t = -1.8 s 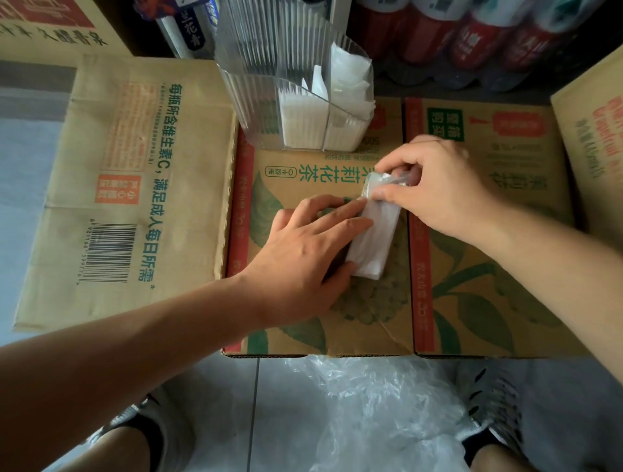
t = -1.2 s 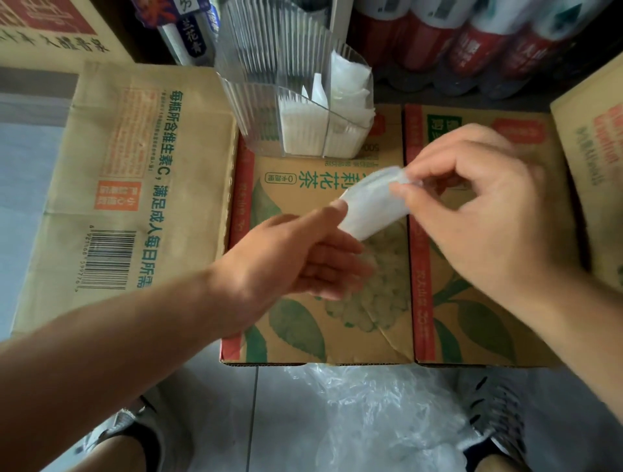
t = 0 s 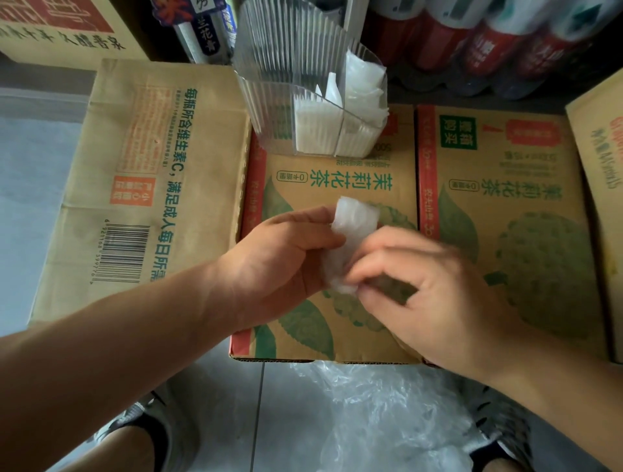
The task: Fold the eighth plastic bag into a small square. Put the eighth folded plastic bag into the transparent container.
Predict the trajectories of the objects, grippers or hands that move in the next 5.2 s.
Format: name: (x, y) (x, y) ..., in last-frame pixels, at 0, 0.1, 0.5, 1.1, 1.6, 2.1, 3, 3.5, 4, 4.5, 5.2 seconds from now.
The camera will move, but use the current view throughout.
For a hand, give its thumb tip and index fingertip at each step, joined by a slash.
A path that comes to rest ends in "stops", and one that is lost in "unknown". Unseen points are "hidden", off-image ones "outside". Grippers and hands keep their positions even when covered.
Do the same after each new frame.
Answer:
small folded translucent white plastic bag: (349, 241) (351, 240) (371, 258) (371, 260) (360, 239) (369, 226) (357, 231) (356, 178) (375, 31) (367, 73) (356, 100)
left hand: (343, 243)/(372, 230) (349, 253)/(373, 230) (355, 272)/(396, 240) (362, 264)/(373, 256) (359, 236)/(358, 238) (357, 239)/(363, 214) (358, 235)/(351, 222) (354, 199)/(333, 188) (312, 127)/(246, 34) (306, 125)/(256, 34) (309, 130)/(259, 44)
right hand: (351, 283)/(350, 283) (359, 261)/(360, 262) (365, 236)/(367, 232) (355, 251)/(369, 229) (367, 230)/(362, 231) (379, 227)/(380, 216) (362, 244)/(365, 237) (370, 180)/(371, 172) (393, 17)/(380, 15) (384, 63)/(377, 64) (338, 170)/(357, 104)

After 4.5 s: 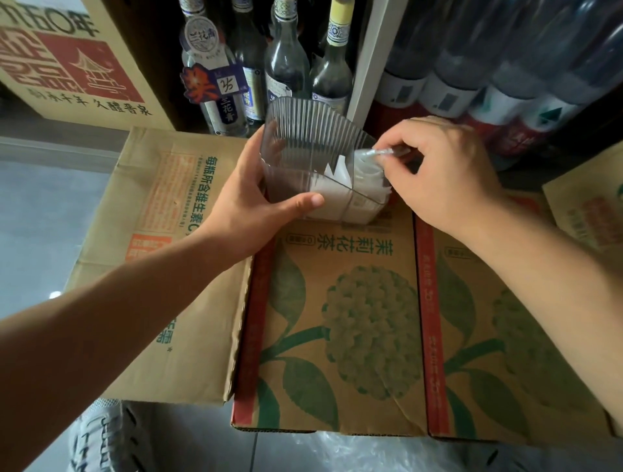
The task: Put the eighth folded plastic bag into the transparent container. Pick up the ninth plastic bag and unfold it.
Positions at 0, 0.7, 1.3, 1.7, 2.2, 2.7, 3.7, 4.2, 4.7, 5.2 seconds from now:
small folded translucent white plastic bag: (373, 159) (362, 178) (370, 176) hidden hidden hidden hidden hidden hidden hidden
clear plastic bag with handles: hidden hidden hidden hidden outside outside (348, 321) (368, 330) (363, 345) (322, 316)
left hand: (318, 200)/(278, 122) (320, 202)/(279, 130) (320, 204)/(276, 134) (269, 276)/(256, 262) outside outside (354, 306)/(353, 288) (369, 320)/(365, 282) (398, 321)/(371, 274) (316, 242)/(323, 249)
right hand: (387, 152)/(381, 151) (343, 236)/(362, 179) (364, 234)/(388, 164) (378, 414)/(389, 415) outside outside (379, 318)/(386, 262) (390, 277)/(391, 276) (395, 244)/(389, 247) (406, 321)/(384, 275)

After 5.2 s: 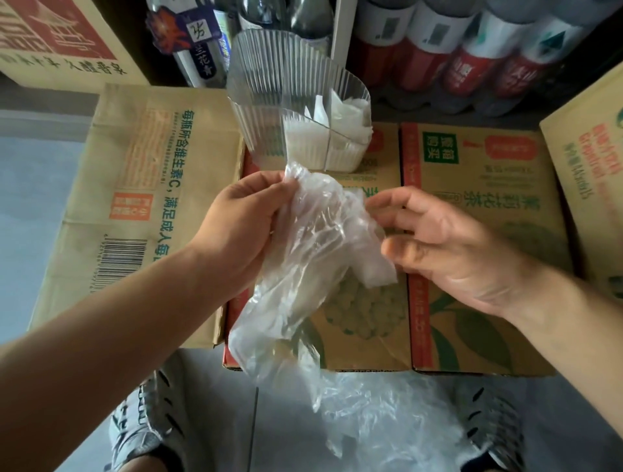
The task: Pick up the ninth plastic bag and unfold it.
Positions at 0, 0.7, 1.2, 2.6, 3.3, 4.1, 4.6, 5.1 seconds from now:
clear plastic bag with handles: (307, 263) (305, 255) (336, 240) (373, 223) (355, 231) (342, 217) stops
left hand: (295, 188)/(301, 193) (287, 167)/(287, 187) (262, 171)/(266, 180) (327, 244)/(319, 235) (339, 213)/(313, 226) (290, 212)/(275, 223) (294, 230)/(279, 235) (293, 251)/(281, 238)
right hand: (382, 255)/(364, 217) (390, 250)/(387, 251) (436, 205)/(450, 226) (423, 245)/(415, 251) (401, 258)/(399, 264) (425, 275)/(429, 249) (457, 242)/(472, 243) (451, 244)/(462, 243)

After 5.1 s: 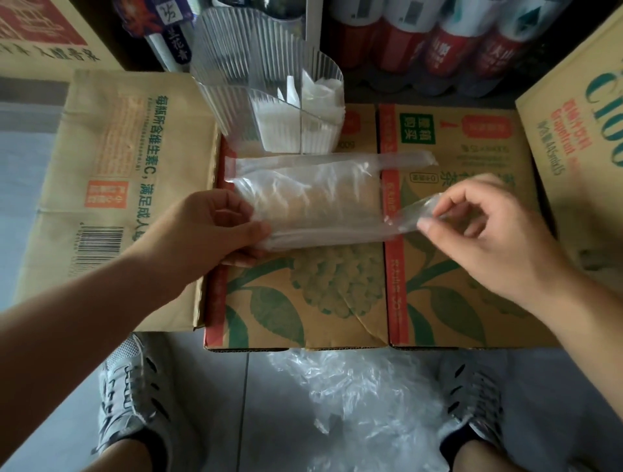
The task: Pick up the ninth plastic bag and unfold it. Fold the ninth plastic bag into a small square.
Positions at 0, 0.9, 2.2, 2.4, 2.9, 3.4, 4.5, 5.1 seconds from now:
clear plastic bag with handles: (316, 201) (353, 254) (306, 217) (302, 222) (309, 218) (310, 215) (311, 235) (312, 230)
left hand: (267, 233)/(258, 222) (270, 241)/(271, 239) (240, 216)/(235, 224) (234, 223)/(234, 232) (244, 267)/(241, 250) (243, 251)/(220, 237) (271, 331)/(275, 250) (277, 279)/(279, 272)
right hand: (424, 222)/(435, 221) (348, 162)/(351, 182) (331, 258)/(361, 231) (354, 300)/(373, 263) (437, 250)/(452, 251) (425, 254)/(444, 246) (337, 313)/(352, 286) (333, 317)/(350, 285)

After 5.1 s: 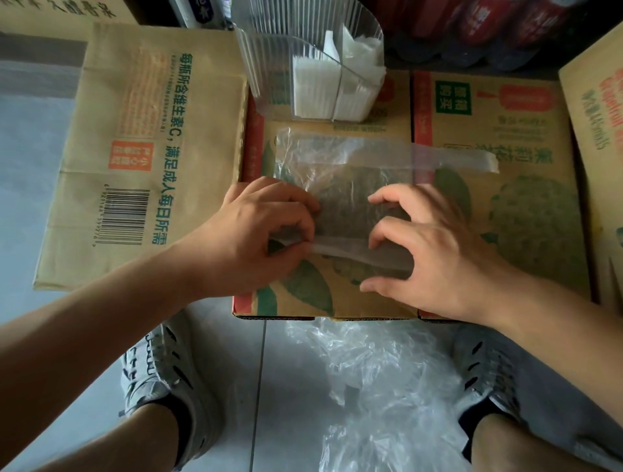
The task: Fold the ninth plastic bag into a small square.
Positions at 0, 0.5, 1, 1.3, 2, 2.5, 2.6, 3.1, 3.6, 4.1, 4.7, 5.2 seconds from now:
clear plastic bag with handles: (346, 198) (351, 174) (356, 165) (353, 155) (356, 157) (363, 151) (356, 156) (359, 160) (353, 153) stops
left hand: (309, 247)/(310, 240) (313, 192)/(300, 188) (306, 143)/(295, 148) (308, 146)/(284, 127) (322, 194)/(319, 144) (329, 201)/(320, 143) (329, 201)/(320, 143) (330, 201)/(323, 148) (316, 189)/(320, 154) (311, 165)/(312, 163) (302, 164)/(296, 162) (301, 136)/(295, 140)
right hand: (365, 287)/(381, 256) (388, 194)/(393, 203) (391, 139)/(401, 145) (389, 135)/(399, 140) (384, 144)/(405, 143) (349, 229)/(348, 171) (367, 225)/(368, 170) (380, 206)/(385, 180) (390, 175)/(392, 174) (396, 170)/(397, 174) (398, 174)/(399, 168) (388, 136)/(397, 149)

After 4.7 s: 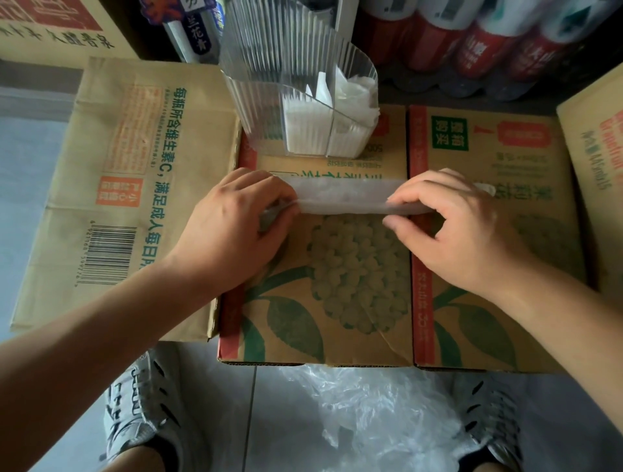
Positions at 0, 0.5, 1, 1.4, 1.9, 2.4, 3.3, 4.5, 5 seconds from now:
clear plastic bag with handles: (350, 195) (349, 191) (349, 191) (350, 192) (371, 190) (357, 194) (352, 196) (385, 192) (386, 206)
left hand: (294, 204)/(288, 200) (293, 175)/(287, 177) (271, 194)/(298, 169) (310, 239)/(292, 174) (306, 239)/(297, 173) (305, 238)/(294, 173) (311, 201)/(298, 174) (338, 192)/(351, 219) (350, 265)/(357, 206)
right hand: (392, 215)/(393, 207) (383, 174)/(392, 186) (382, 175)/(394, 180) (386, 177)/(397, 183) (317, 244)/(306, 182) (382, 230)/(392, 173) (370, 228)/(374, 194) (362, 236)/(358, 218) (377, 230)/(373, 228)

